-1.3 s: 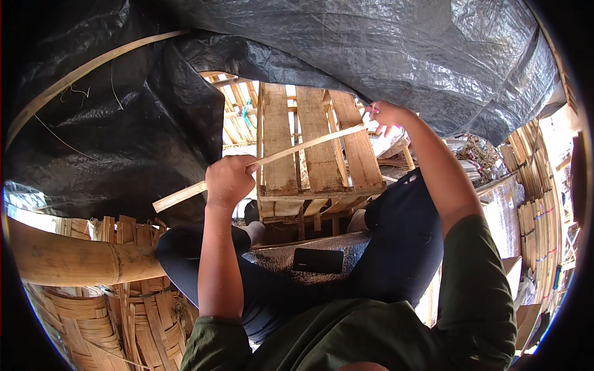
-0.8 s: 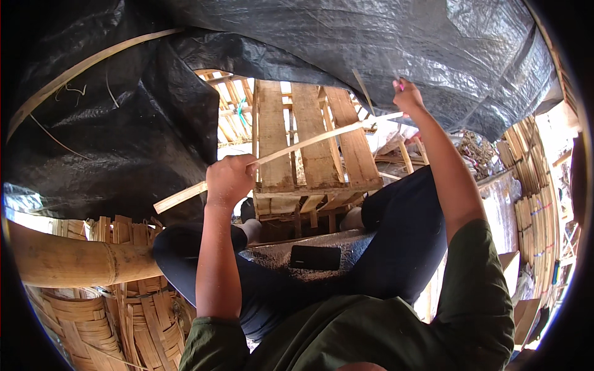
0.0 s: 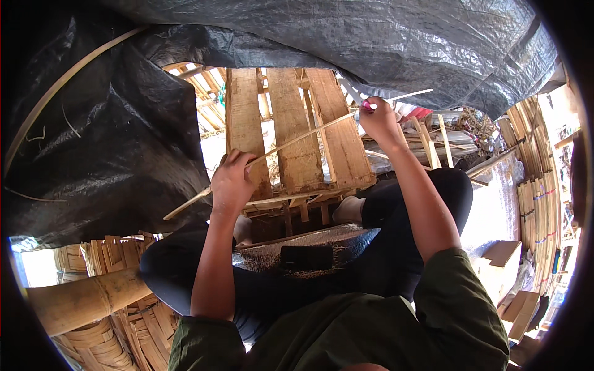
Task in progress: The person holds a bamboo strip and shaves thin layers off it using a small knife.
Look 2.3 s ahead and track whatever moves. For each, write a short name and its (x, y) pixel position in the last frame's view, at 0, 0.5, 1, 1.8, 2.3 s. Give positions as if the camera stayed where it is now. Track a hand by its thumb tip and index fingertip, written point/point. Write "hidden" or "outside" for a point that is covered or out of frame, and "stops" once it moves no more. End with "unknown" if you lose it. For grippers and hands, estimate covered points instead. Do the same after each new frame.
long thin bamboo strip: (295, 140) (291, 133) (282, 133) (298, 138) (299, 137)
small knife with pink handle: (359, 99) (371, 79) (439, 81) (363, 104) (385, 87)
left hand: (245, 170)/(250, 158) (240, 164)/(245, 156) (232, 164)/(237, 157) (261, 163)/(251, 164) (260, 163)/(251, 164)
right hand: (363, 108)/(364, 105) (369, 93)/(373, 94) (426, 83)/(423, 89) (366, 105)/(369, 116) (379, 95)/(391, 89)

